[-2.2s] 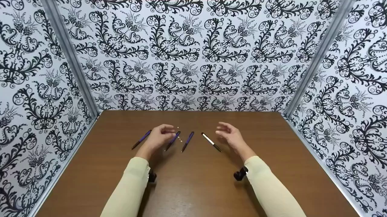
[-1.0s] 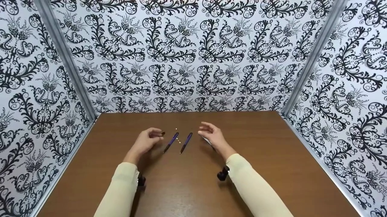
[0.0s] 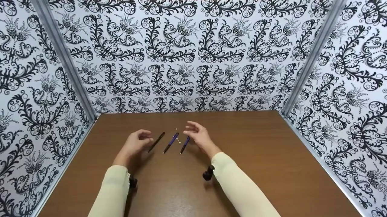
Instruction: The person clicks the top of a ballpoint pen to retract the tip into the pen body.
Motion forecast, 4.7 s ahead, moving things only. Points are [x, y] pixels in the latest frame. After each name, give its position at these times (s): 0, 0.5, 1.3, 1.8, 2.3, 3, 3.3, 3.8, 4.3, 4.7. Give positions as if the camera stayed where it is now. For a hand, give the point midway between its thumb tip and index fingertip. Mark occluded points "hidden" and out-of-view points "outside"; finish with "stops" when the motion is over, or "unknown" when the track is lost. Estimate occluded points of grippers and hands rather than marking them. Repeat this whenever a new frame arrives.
left hand: [153, 138] [147, 139] [139, 140] [137, 140] [137, 140] [138, 143] [138, 145] stops
right hand: [187, 129] [180, 128] [170, 129] [167, 130] [165, 129] [165, 129] [164, 131] [157, 133] [154, 134] [153, 135]

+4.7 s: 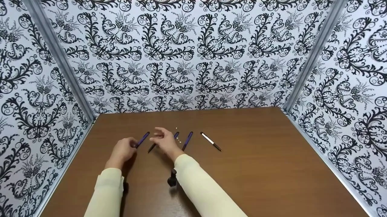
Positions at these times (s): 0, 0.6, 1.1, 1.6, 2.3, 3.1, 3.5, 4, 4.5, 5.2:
blue ballpoint pen: [141, 141] [144, 137] [148, 131] [154, 128] [157, 129] [160, 129] stops
left hand: [138, 148] [139, 145] [143, 140] [149, 139] [153, 140] [156, 140] [158, 140] stops
right hand: [153, 135] [153, 133] [156, 128] [160, 124] [161, 122] stops

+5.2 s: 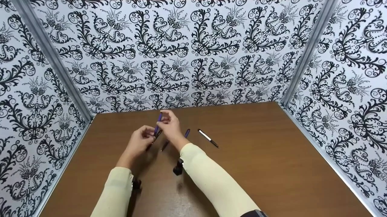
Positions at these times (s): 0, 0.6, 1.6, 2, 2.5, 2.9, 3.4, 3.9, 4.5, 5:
blue ballpoint pen: [157, 125] [157, 124] [158, 125] [154, 125] [149, 127] [145, 130] [143, 132] [140, 135] [138, 138] [138, 140]
left hand: [155, 136] [155, 136] [155, 136] [151, 137] [145, 139] [142, 142] [138, 142] [136, 144] [134, 147] [133, 148]
right hand: [159, 119] [160, 118] [161, 118] [163, 118] [169, 122] [172, 124] [175, 126] [177, 127] [180, 127] [181, 126]

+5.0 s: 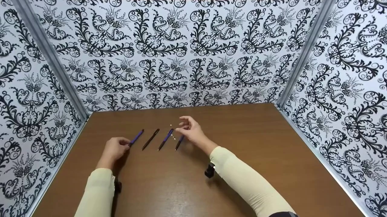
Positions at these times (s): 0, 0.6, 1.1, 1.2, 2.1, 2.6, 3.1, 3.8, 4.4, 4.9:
blue ballpoint pen: [136, 138] [137, 138] [137, 139] [137, 139] [142, 132] stops
left hand: [130, 146] [131, 147] [130, 146] [130, 146] [140, 140] [146, 140] [148, 140] [151, 140] [151, 143] [150, 143]
right hand: [179, 126] [179, 126] [180, 126] [181, 126] [182, 126] [177, 125] [169, 125] [162, 127] stops

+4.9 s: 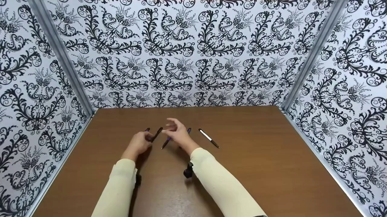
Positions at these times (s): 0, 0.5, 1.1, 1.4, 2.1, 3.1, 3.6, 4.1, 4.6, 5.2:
black ballpoint pen: [155, 136] [156, 136] [159, 130] [163, 126] [170, 123] [172, 123] stops
left hand: [153, 141] [153, 141] [157, 136] [160, 134] [165, 133] [169, 134] stops
right hand: [165, 126] [166, 126] [169, 124] [170, 123] [175, 118] stops

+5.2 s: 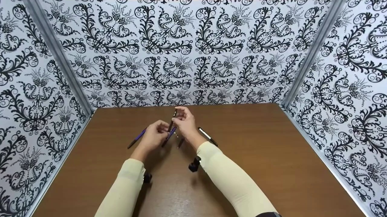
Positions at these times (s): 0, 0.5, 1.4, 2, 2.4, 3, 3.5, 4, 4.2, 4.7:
black ballpoint pen: [172, 121] [172, 121] [172, 120] [173, 120] [171, 121] [169, 122] [166, 125] [163, 126] [163, 126] [161, 129]
left hand: [170, 132] [170, 132] [170, 132] [170, 132] [168, 132] [164, 134] [160, 137] [158, 137] stops
right hand: [174, 116] [174, 116] [175, 115] [176, 115] [177, 115] [179, 119] [183, 121] [186, 122] stops

